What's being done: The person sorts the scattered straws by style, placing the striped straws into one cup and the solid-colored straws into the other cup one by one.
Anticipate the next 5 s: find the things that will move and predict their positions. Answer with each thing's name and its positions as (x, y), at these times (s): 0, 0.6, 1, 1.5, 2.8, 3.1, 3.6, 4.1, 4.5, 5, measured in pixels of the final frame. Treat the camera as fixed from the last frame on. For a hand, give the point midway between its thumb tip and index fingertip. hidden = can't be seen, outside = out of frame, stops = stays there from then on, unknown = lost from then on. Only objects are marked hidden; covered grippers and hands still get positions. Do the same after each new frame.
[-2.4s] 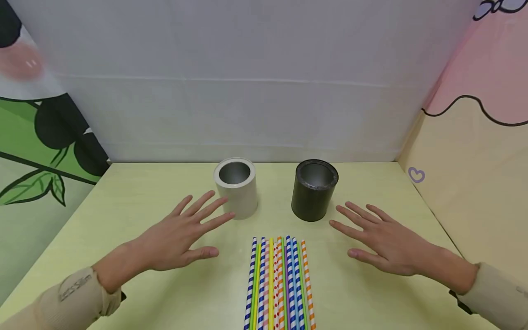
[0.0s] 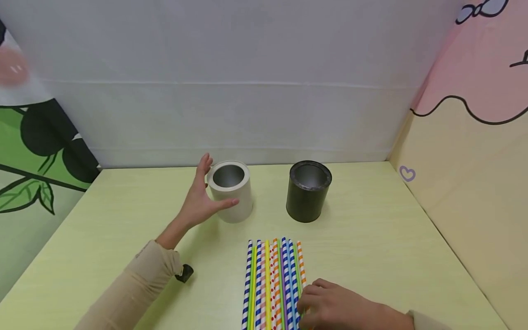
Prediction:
orange-and-white striped straw: (303, 280) (302, 282) (303, 284) (311, 287) (301, 244) (294, 238) (279, 221) (263, 198) (256, 181) (244, 155)
right hand: outside outside outside outside (284, 292) (277, 281) (262, 263) (251, 230) (247, 197) (241, 152)

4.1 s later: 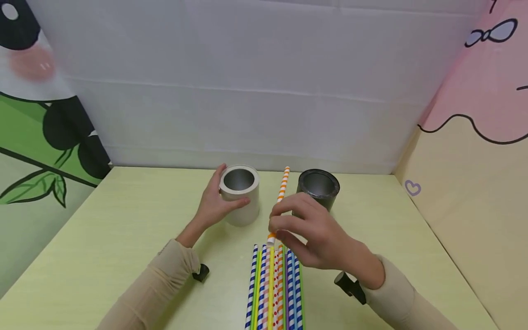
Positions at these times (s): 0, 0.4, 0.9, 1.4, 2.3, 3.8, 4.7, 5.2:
orange-and-white striped straw: (280, 201) (273, 184) (260, 159) (250, 159) (248, 166) (249, 172) (240, 188) (240, 188)
right hand: (266, 231) (264, 199) (258, 156) (246, 149) (244, 154) (244, 164) (260, 157) (279, 163)

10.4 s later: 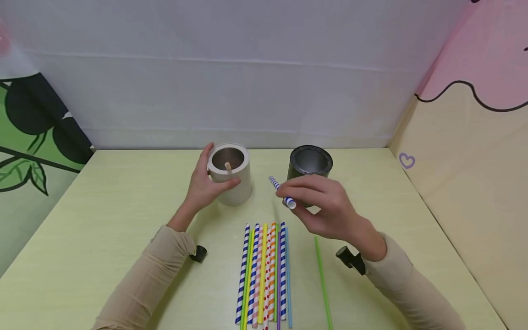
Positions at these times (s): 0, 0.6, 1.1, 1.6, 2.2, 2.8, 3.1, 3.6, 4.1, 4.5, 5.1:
blue-and-white striped straw: (281, 191) (271, 168) (265, 162) (260, 149) (245, 151) (239, 157) (237, 164) (233, 167) stops
right hand: (275, 198) (269, 171) (263, 162) (259, 146) (239, 144) (231, 158) (229, 164) (229, 165) (256, 186) (286, 208) (285, 235)

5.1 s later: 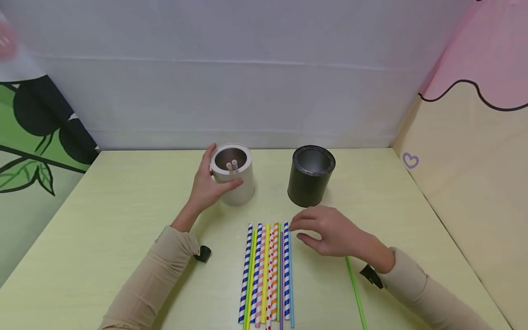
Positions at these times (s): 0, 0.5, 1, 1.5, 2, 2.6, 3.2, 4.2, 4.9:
blue-and-white striped straw: (286, 270) (286, 270) (286, 270) (285, 271) (285, 273) (285, 273) (282, 263) (284, 230) (285, 209)
right hand: (288, 235) (277, 278) (276, 300) (274, 304) (272, 308) (272, 308) (270, 298) (273, 268) (273, 247)

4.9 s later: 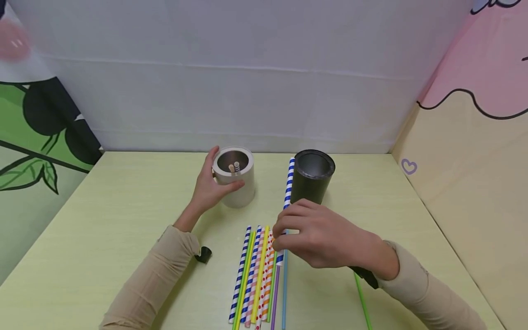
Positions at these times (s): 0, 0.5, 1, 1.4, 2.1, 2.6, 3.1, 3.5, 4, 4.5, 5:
blue-and-white striped straw: (286, 209) (288, 184) (281, 150) (270, 129) (249, 137) (244, 149) (243, 157) (241, 164) (237, 167) stops
right hand: (274, 247) (274, 218) (273, 158) (264, 128) (246, 122) (238, 140) (236, 155) (235, 163) (233, 168) (245, 173) (263, 185)

